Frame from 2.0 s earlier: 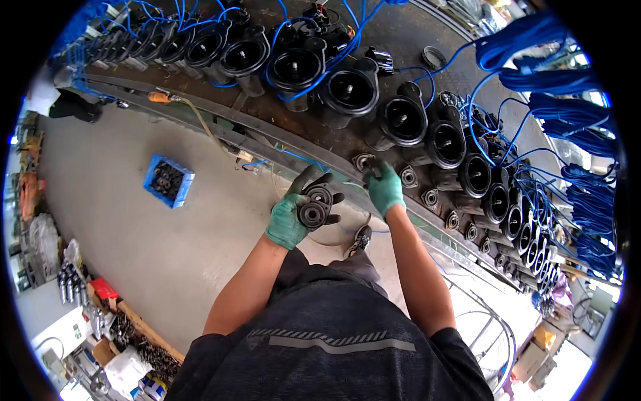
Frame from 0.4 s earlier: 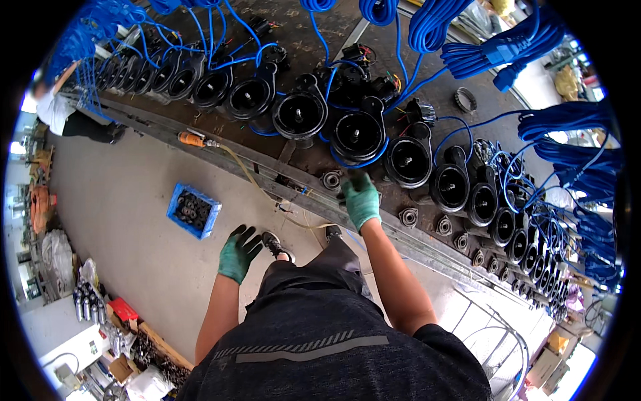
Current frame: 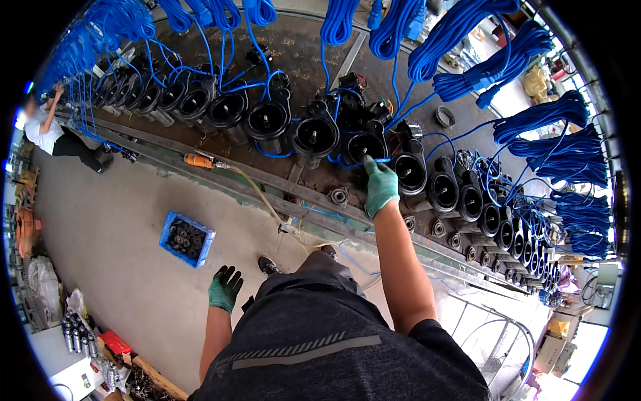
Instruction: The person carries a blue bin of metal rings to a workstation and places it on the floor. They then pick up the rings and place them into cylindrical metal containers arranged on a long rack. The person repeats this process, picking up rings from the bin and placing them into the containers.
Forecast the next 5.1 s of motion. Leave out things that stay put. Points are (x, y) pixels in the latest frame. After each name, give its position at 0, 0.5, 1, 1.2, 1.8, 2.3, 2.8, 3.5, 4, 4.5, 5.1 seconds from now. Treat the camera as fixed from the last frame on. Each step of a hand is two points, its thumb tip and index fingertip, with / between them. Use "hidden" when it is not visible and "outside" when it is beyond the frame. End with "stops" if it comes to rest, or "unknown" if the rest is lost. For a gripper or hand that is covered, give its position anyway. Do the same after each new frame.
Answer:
blue power cable: (369, 161) (378, 73) (351, 76) (339, 68) hidden hidden hidden hidden hidden hidden hidden
stack of flanged metal rings: hidden hidden hidden hidden hidden hidden hidden hidden hidden (185, 243) (173, 257)
left hand: (220, 272)/(226, 266) (216, 295)/(221, 288) (234, 342)/(236, 337) (242, 358)/(245, 353) (199, 324)/(202, 322) (179, 296)/(182, 292) (188, 264)/(191, 262) (181, 262)/(188, 259) (182, 258)/(189, 255) (180, 259)/(188, 257) (169, 260)/(178, 252)
right hand: (364, 157)/(362, 162) (387, 106)/(384, 102) (349, 96)/(345, 95) (353, 77)/(352, 74) (269, 206)/(268, 197) (202, 245)/(204, 240) (179, 247)/(174, 233) (185, 247)/(179, 235) (185, 251)/(181, 239) (183, 246)/(183, 240) (176, 262)/(168, 254)

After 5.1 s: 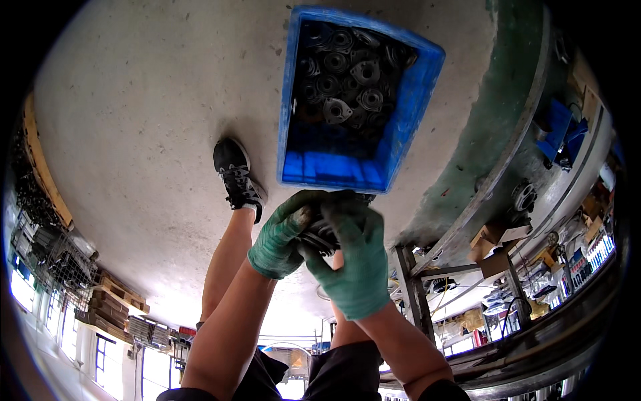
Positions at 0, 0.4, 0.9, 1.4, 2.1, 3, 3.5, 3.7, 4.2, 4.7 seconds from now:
stack of flanged metal rings: (320, 229) (312, 227) (300, 235) (300, 239) (295, 232) (288, 209) (329, 263) outside hidden outside
bunch of flanged metal rings: hidden hidden hidden hidden (369, 107) (383, 182) (402, 241) (469, 367) hidden outside
left hand: (299, 215)/(333, 195) (292, 210)/(321, 194) (283, 218)/(314, 198) (287, 224)/(319, 205) (275, 213)/(320, 200) (264, 196)/(297, 173) (312, 279)/(343, 191) outside/(425, 337) unknown
right hand: (309, 249)/(325, 205) (364, 232)/(372, 208) (377, 129)/(388, 117) (358, 102)/(382, 68) (365, 125)/(371, 91) (387, 190)/(386, 158) (368, 261)/(400, 226) (444, 391)/(471, 354) unknown

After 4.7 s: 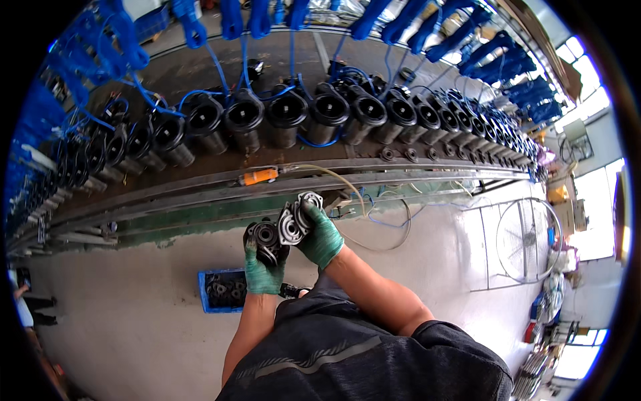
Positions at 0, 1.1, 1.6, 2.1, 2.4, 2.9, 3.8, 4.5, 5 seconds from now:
stack of flanged metal rings: (265, 240) (288, 210) (282, 205) (269, 223) (267, 225) (264, 225) (244, 234) (224, 233) (204, 262)
bunch of flanged metal rings: (298, 218) (368, 152) (363, 157) (318, 167) (324, 178) (317, 171) (297, 166) (281, 171) (254, 167)
left hand: (250, 237)/(258, 224) (274, 209)/(278, 197) (266, 203)/(273, 191) (254, 225)/(259, 211) (253, 227)/(260, 213) (248, 227)/(255, 213) (228, 237)/(238, 220) (206, 237)/(213, 221) (188, 269)/(197, 250)
right hand: (305, 202)/(299, 198) (362, 146)/(373, 144) (368, 151)/(362, 147) (316, 157)/(311, 157) (325, 166)/(317, 169) (324, 162)/(312, 159) (289, 162)/(286, 156) (279, 169)/(274, 156) (259, 159)/(257, 163)

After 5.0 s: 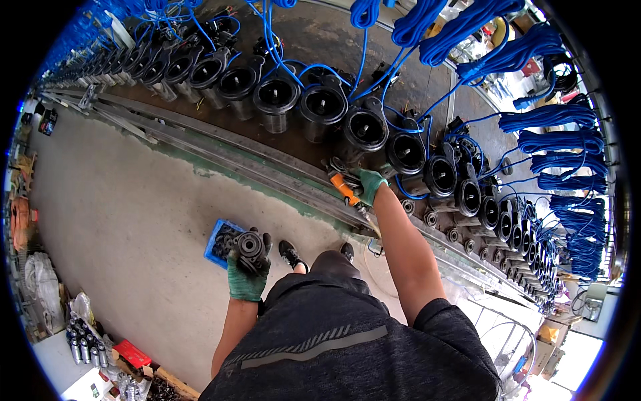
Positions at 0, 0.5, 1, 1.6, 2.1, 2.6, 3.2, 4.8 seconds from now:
stack of flanged metal rings: (251, 249) (246, 244) (248, 241) (233, 250) (230, 258) (228, 252) (232, 251) (217, 136)
bunch of flanged metal rings: (344, 175) (341, 169) (329, 183) (310, 166) (308, 162) (291, 160) (313, 157) hidden
left hand: (233, 248)/(250, 230) (228, 244)/(245, 227) (230, 239)/(246, 224) (216, 252)/(226, 233) (214, 258)/(220, 242) (210, 257)/(218, 240) (214, 255)/(221, 238) (209, 126)/(221, 127)
right hand: (353, 171)/(348, 174) (345, 192)/(349, 184) (347, 192)/(346, 188) (316, 158)/(307, 151) (315, 147)/(309, 148) (287, 146)/(283, 147) (324, 155)/(312, 149) (271, 148)/(278, 150)

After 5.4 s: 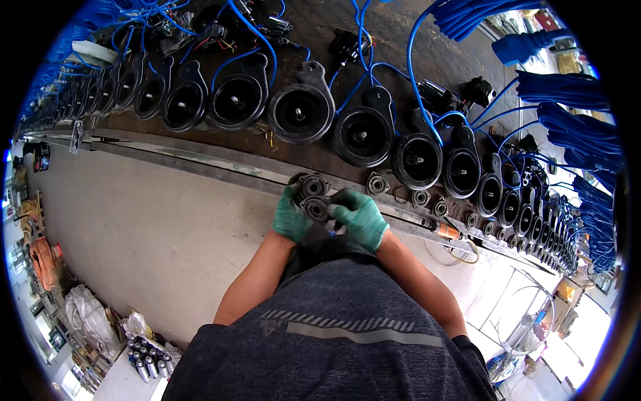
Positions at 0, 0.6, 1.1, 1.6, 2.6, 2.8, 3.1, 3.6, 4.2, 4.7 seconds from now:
stack of flanged metal rings: (312, 195) (303, 191) (262, 182) (251, 150) (196, 162) (188, 156) (180, 138) hidden hidden hidden
left hand: (297, 184)/(308, 176) (288, 180)/(294, 173) (250, 181)/(258, 166) (244, 140)/(239, 138) (189, 152)/(186, 149) (184, 148)/(182, 143) (180, 134)/(176, 127) (172, 140)/(167, 131) (277, 194)/(273, 178) (315, 209)/(315, 196)
right hand: (330, 209)/(329, 203) (314, 190)/(318, 179) (309, 159)/(309, 150) (335, 196)/(332, 192) (346, 201)/(342, 198) (351, 202)/(346, 198) (356, 206)/(351, 203) (400, 220)/(403, 214) (395, 214)/(393, 206) (427, 206)/(428, 195)

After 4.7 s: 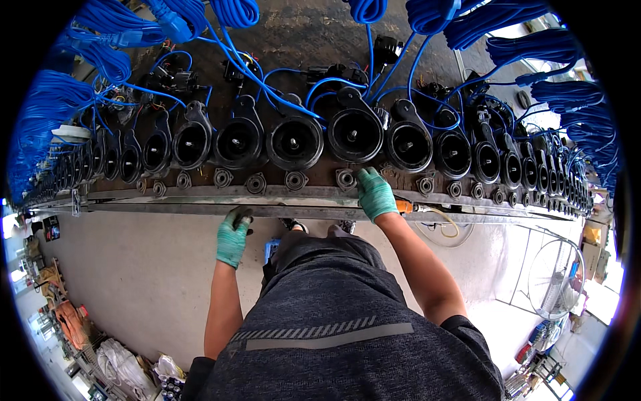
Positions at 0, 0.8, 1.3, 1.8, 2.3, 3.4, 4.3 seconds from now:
flanged metal ring: (347, 179) (342, 182) (297, 197) (303, 203) (303, 204) (304, 207) (308, 208)
left hand: (246, 218)/(246, 207) (298, 201)/(304, 198) (277, 191)/(299, 180) (276, 198)/(303, 182) (290, 202)/(308, 186) (295, 185)/(288, 185) (303, 186)/(300, 186)
right hand: (359, 185)/(356, 174) (341, 190)/(341, 179) (326, 212)/(318, 196) (316, 205)/(313, 197) (312, 202)/(315, 196) (306, 210)/(307, 207) (325, 205)/(322, 208)

